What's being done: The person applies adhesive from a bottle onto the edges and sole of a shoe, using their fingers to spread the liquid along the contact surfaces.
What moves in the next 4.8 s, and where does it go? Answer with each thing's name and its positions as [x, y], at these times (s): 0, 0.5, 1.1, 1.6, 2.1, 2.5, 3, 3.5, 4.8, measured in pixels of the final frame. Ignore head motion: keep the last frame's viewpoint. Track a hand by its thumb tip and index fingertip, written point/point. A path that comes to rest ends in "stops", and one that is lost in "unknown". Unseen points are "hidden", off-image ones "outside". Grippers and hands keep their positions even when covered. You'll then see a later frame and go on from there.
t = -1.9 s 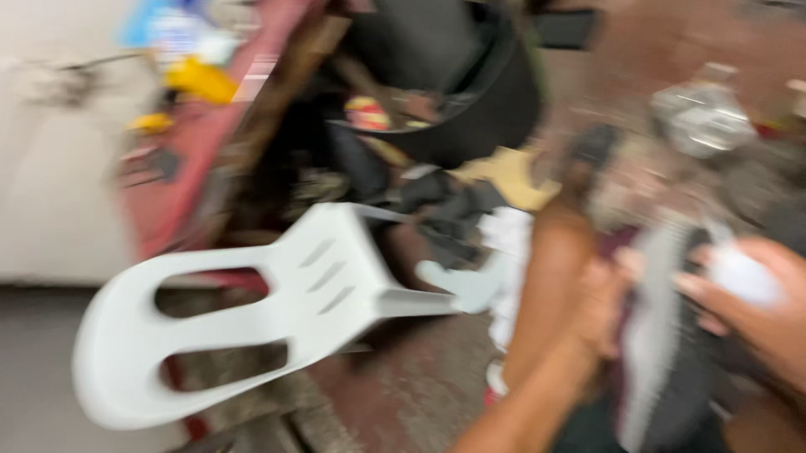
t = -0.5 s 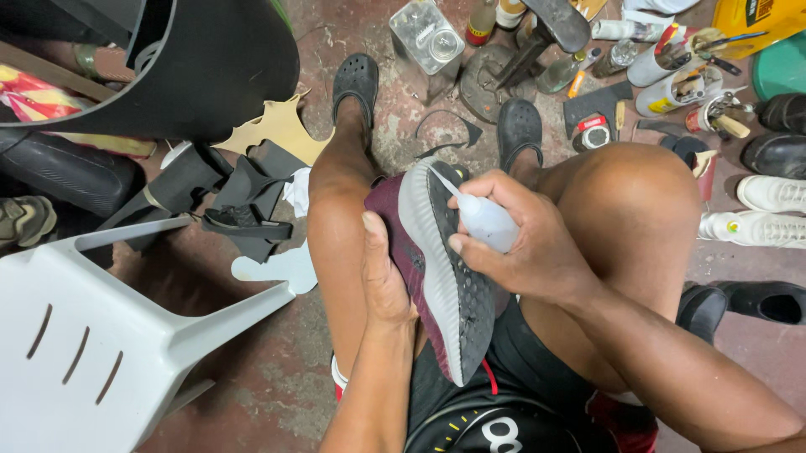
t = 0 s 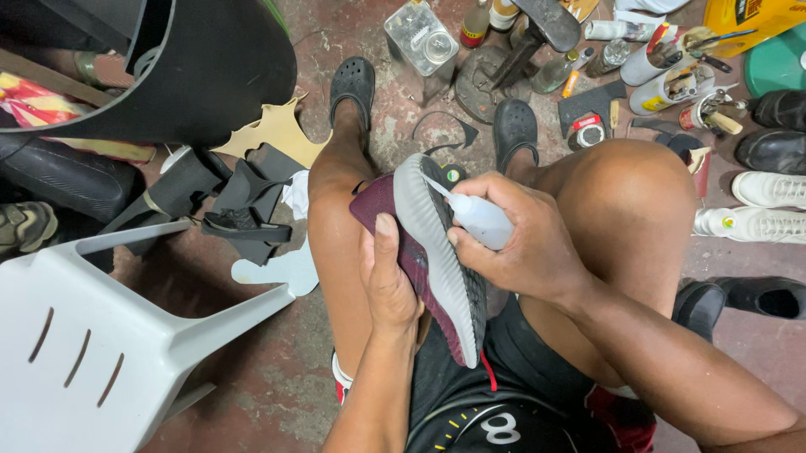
maroon sneaker with grey sole: [426, 255] [426, 260] [432, 264] [434, 266] [431, 236] [433, 233] [466, 262] [473, 251] [479, 250]
small white glue bottle with nozzle: [480, 219] [482, 220] [484, 224] [483, 230] [511, 239] [615, 190] [603, 198] [596, 204] [586, 205]
left hand: [380, 220]/[400, 188] [383, 235]/[396, 193] [377, 240]/[401, 194] [369, 240]/[406, 200] [399, 232]/[412, 199] [397, 215]/[421, 207] [413, 191]/[459, 198] [370, 194]/[422, 175] [374, 196]/[427, 176]
right hand: [453, 233]/[458, 197] [454, 236]/[455, 201] [456, 241]/[460, 210] [455, 249]/[458, 212] [508, 246]/[494, 216] [609, 209]/[609, 165] [599, 206]/[608, 162] [581, 209]/[602, 173] [568, 216]/[591, 176]

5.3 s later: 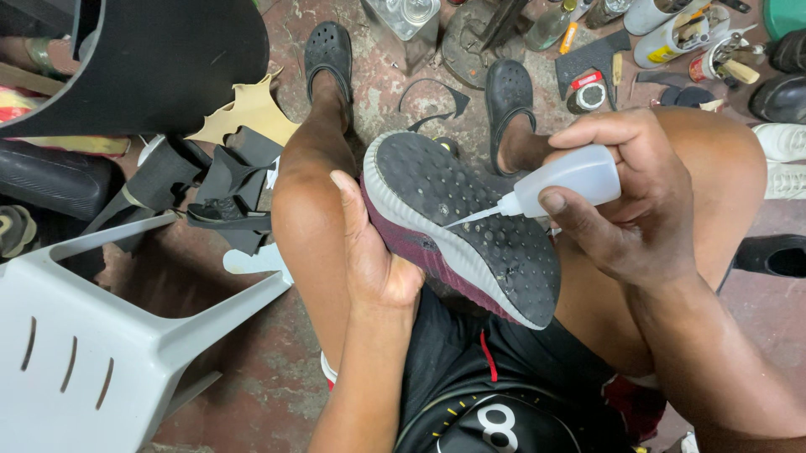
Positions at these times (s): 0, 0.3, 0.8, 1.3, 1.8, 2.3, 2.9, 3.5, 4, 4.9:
maroon sneaker with grey sole: [457, 230] [458, 230] [460, 233] [452, 232] [442, 233] [424, 224] [452, 208] [463, 220] stops
small white glue bottle with nozzle: [568, 182] [573, 181] [543, 185] [494, 193] [485, 195] [567, 166] [650, 153] [607, 165] [593, 170] [592, 169]
left hand: [339, 182]/[401, 151] [340, 181]/[399, 154] [346, 172]/[412, 152] [353, 176]/[406, 157] [354, 181]/[406, 161] [376, 187]/[414, 184] [451, 148]/[449, 171] [452, 152]/[463, 166] stops
right hand: [547, 194]/[572, 147] [553, 193]/[578, 143] [508, 210]/[549, 158] [455, 223]/[463, 176] [451, 227]/[455, 191] [563, 177]/[553, 140] [675, 162]/[656, 111] [606, 165]/[618, 115] [580, 171]/[599, 118] [571, 171]/[599, 116]

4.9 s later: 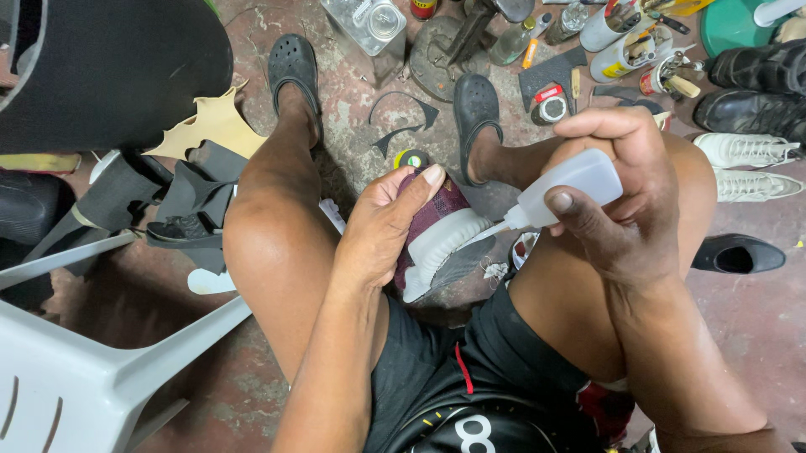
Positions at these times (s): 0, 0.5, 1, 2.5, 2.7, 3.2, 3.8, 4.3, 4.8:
maroon sneaker with grey sole: [441, 234] [440, 227] [417, 203] [402, 200] [399, 197] [391, 190] [386, 187] [391, 200] [391, 203]
small white glue bottle with nozzle: [569, 190] [567, 176] [474, 185] [452, 189] [457, 185] [460, 177] [459, 180] [464, 181] [511, 177]
left hand: [433, 174]/[441, 186] [409, 153]/[422, 171] [353, 144]/[379, 145] [341, 155]/[366, 155] [338, 151]/[361, 152] [330, 154]/[359, 156] [326, 160]/[353, 155] [357, 166]/[370, 162] [372, 176]/[367, 161]
right hand: [550, 192]/[574, 139] [556, 190]/[582, 153] [430, 203]/[458, 161] [415, 203]/[431, 166] [421, 201]/[436, 161] [422, 199]/[439, 159] [416, 201]/[436, 162] [453, 203]/[441, 164] [508, 196]/[499, 160]

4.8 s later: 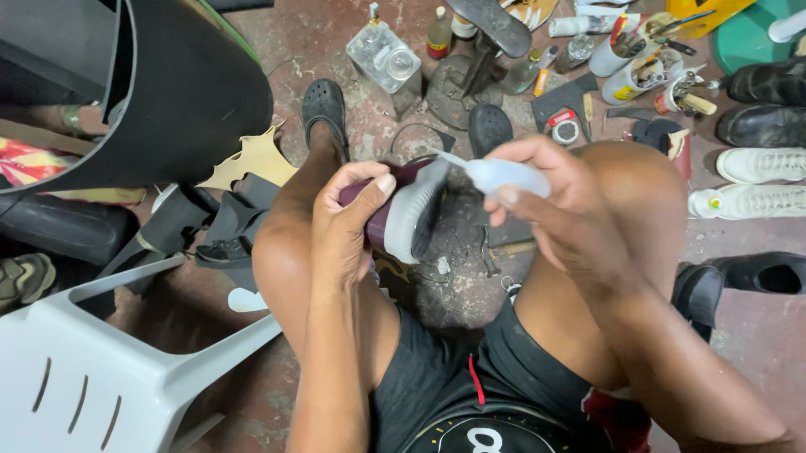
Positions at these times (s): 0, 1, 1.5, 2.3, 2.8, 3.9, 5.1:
maroon sneaker with grey sole: [403, 208] [454, 228] [450, 226] [446, 225] [449, 226] [451, 227] [397, 164]
small white glue bottle with nozzle: [508, 179] [534, 186] [560, 177] [543, 191] [549, 191] [548, 190] [476, 193]
left hand: [386, 183]/[382, 171] [408, 192]/[411, 180] [396, 207]/[403, 187] [395, 210]/[402, 190] [397, 209]/[404, 189] [399, 208]/[406, 189] [364, 186]/[356, 172]
right hand: [505, 194]/[497, 164] [526, 195]/[542, 154] [564, 181]/[567, 142] [535, 198]/[551, 156] [540, 197]/[554, 157] [535, 198]/[554, 156] [438, 216]/[459, 168]

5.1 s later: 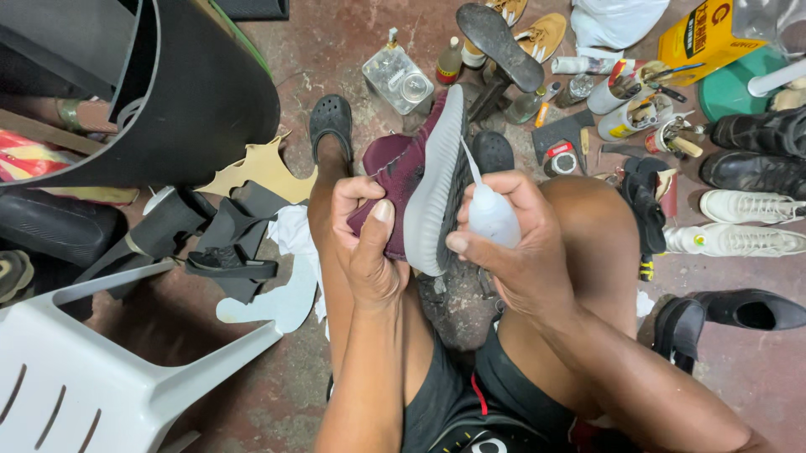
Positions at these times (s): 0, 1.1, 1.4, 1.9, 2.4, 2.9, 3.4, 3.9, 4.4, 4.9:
maroon sneaker with grey sole: [416, 186] [404, 188] [395, 189] [388, 195] [383, 207] [387, 210] [377, 205] [373, 203] [372, 201] [401, 232]
small white glue bottle with nozzle: [492, 218] [482, 209] [481, 218] [473, 229] [466, 235] [456, 244] [457, 236] [452, 240] [451, 241] [516, 226]
left hand: [382, 207]/[374, 192] [382, 214]/[374, 201] [386, 231]/[376, 217] [380, 245]/[368, 234] [378, 258]/[365, 247] [367, 238]/[366, 201] [384, 282]/[358, 253] [391, 290]/[360, 267] [383, 286]/[353, 260] [363, 279]/[348, 262]
right hand: [453, 240]/[475, 192] [459, 229]/[462, 194] [453, 244]/[458, 200] [445, 257]/[448, 211] [443, 259]/[440, 218] [439, 267]/[434, 227] [429, 266]/[432, 221] [430, 266]/[424, 227] [430, 270]/[425, 229] [514, 258]/[517, 199]

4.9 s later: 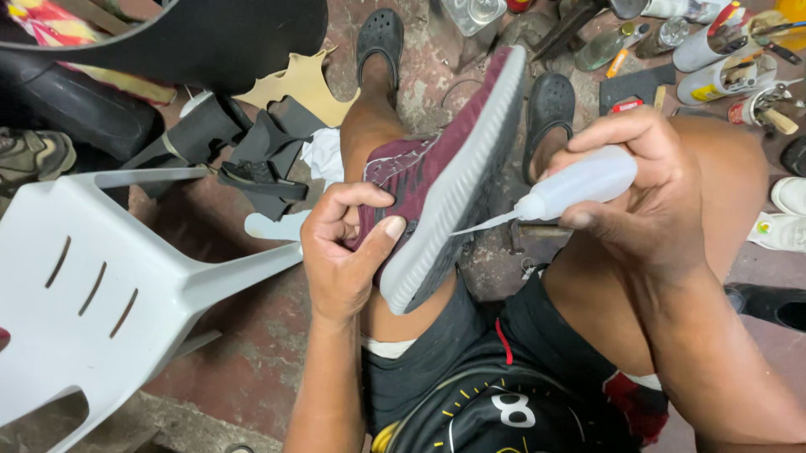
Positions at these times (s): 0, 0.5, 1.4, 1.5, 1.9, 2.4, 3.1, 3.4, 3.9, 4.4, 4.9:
maroon sneaker with grey sole: [443, 179] [455, 190] [456, 189] [458, 189] [461, 190] [464, 186] [391, 45] [414, 82] [427, 89] [420, 85] [396, 79]
small white glue bottle with nozzle: [579, 184] [556, 197] [545, 197] [547, 196] [559, 188] [609, 160] [555, 177] [508, 188] [514, 180] [510, 182] [508, 182]
left hand: [396, 223]/[382, 203] [408, 227]/[396, 203] [409, 226]/[397, 201] [409, 226]/[397, 201] [409, 227]/[397, 202] [403, 233]/[385, 206] [355, 156]/[314, 142] [382, 153]/[351, 142] [411, 159]/[381, 149] [408, 158]/[383, 147] [411, 161]/[380, 154]
right hand: [572, 217]/[584, 154] [551, 217]/[563, 156] [536, 217]/[554, 157] [536, 217]/[557, 156] [545, 207]/[571, 138] [625, 179]/[629, 129] [538, 193]/[555, 146] [471, 196]/[490, 168] [465, 197]/[490, 173] [471, 192]/[482, 172] [472, 190]/[483, 161]

